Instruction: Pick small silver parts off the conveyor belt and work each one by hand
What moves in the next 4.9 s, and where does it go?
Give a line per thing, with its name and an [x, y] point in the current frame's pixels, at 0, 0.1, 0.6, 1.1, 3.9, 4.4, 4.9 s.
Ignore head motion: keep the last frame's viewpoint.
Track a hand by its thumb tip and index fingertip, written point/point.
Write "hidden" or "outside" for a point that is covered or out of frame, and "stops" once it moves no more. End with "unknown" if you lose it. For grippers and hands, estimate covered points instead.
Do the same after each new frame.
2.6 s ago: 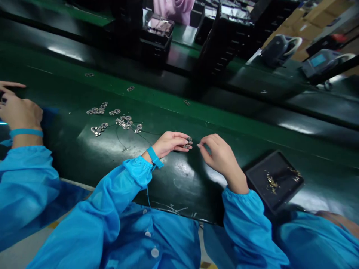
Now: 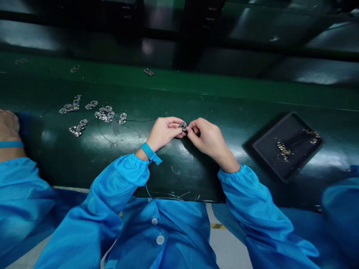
small silver metal part: [183, 126] [184, 127] [183, 127] [184, 127] [159, 82] stops
small silver metal part: [106, 110] [106, 110] [106, 110] [106, 110] [109, 115] [157, 109] [177, 123]
right hand: [190, 131]/[191, 131] [190, 130]/[190, 131] [190, 130]/[190, 131] [190, 130]/[188, 128] [102, 117]/[113, 120] [157, 107]/[164, 109] [197, 123]/[195, 122]

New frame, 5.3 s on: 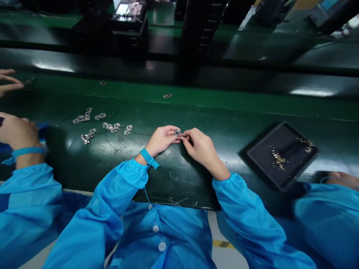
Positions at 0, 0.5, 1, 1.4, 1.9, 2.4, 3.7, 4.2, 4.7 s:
small silver metal part: [178, 133] [180, 134] [180, 134] [180, 135] [180, 135] [180, 138] [185, 101] [162, 98] [162, 98]
small silver metal part: [128, 129] [128, 129] [128, 129] [128, 129] [128, 129] [128, 129] [128, 129] [128, 129] [144, 121]
right hand: [184, 138]/[183, 137] [185, 139]/[184, 140] [184, 140]/[184, 140] [184, 140]/[183, 140] [185, 139]/[185, 139] [184, 138]/[184, 137] [195, 103]/[196, 107] [135, 138]/[139, 136] [147, 121]/[148, 122]

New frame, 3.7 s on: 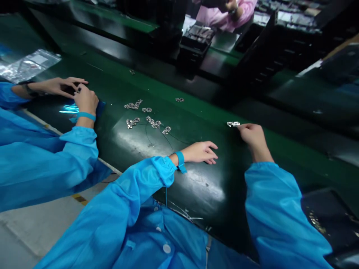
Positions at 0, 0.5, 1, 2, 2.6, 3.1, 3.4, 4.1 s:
small silver metal part: [233, 124] [221, 114] stops
small silver metal part: [167, 130] [167, 130] [186, 126] [218, 148] [220, 151] [220, 152] stops
right hand: [238, 128]/[236, 132] [170, 138]/[175, 137] [190, 127]/[191, 129] [221, 156]/[216, 154] [219, 156]/[217, 157] stops

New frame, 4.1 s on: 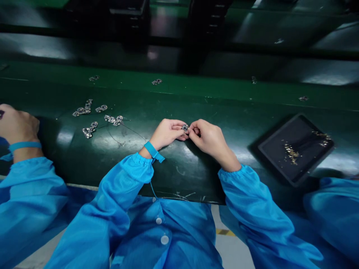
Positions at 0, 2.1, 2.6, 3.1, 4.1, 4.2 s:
small silver metal part: [185, 128] [163, 86] stops
small silver metal part: [118, 120] [109, 124] [103, 128] [132, 125] [181, 119] [181, 121]
right hand: [191, 131]/[191, 131] [112, 128]/[113, 127] [97, 123]/[109, 124] [148, 108]/[157, 113] [204, 126]/[205, 128] [197, 131]/[195, 126]

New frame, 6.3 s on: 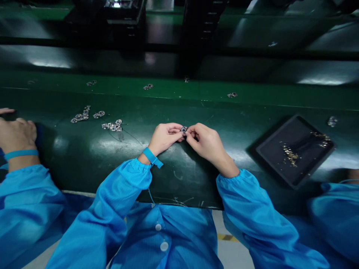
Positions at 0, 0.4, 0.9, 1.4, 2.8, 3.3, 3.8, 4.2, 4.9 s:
small silver metal part: [148, 87] [148, 87] [148, 87] [148, 87] [148, 87] [83, 83] [32, 76] [65, 95] [140, 102]
small silver metal part: [184, 132] [184, 131] [184, 131] [184, 132] [171, 92] [163, 91] [152, 89] [140, 86] [140, 86]
left hand: [186, 135]/[186, 130] [185, 135]/[185, 132] [186, 135]/[186, 132] [185, 137]/[188, 135] [180, 131]/[181, 127] unknown
right hand: [189, 135]/[188, 136] [188, 135]/[187, 136] [190, 134]/[189, 135] [190, 134]/[189, 132] [174, 90]/[177, 93] [120, 89]/[123, 89] [121, 83]/[124, 85] [167, 110]/[164, 111] [181, 120]/[180, 121]

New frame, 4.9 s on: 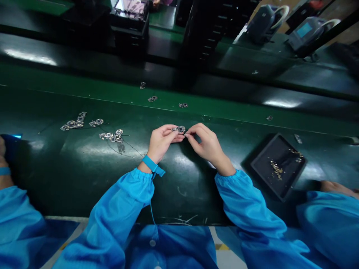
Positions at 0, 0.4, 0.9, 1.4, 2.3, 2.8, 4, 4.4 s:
small silver metal part: [180, 129] [181, 131] [167, 119] [82, 82] stops
small silver metal part: [142, 85] [142, 85] [142, 85] [129, 105] [108, 136] stops
small silver metal part: [183, 105] [183, 105] [183, 105] hidden hidden [153, 103] [191, 143] [191, 144]
left hand: [181, 131]/[180, 128] [183, 131]/[181, 130] [175, 130]/[170, 122] [173, 135]/[174, 134] [174, 135]/[177, 132] [173, 133]/[176, 130] [193, 147]/[191, 142] [191, 147]/[191, 144]
right hand: [189, 136]/[187, 136] [187, 136]/[187, 136] [174, 115]/[179, 119] unknown

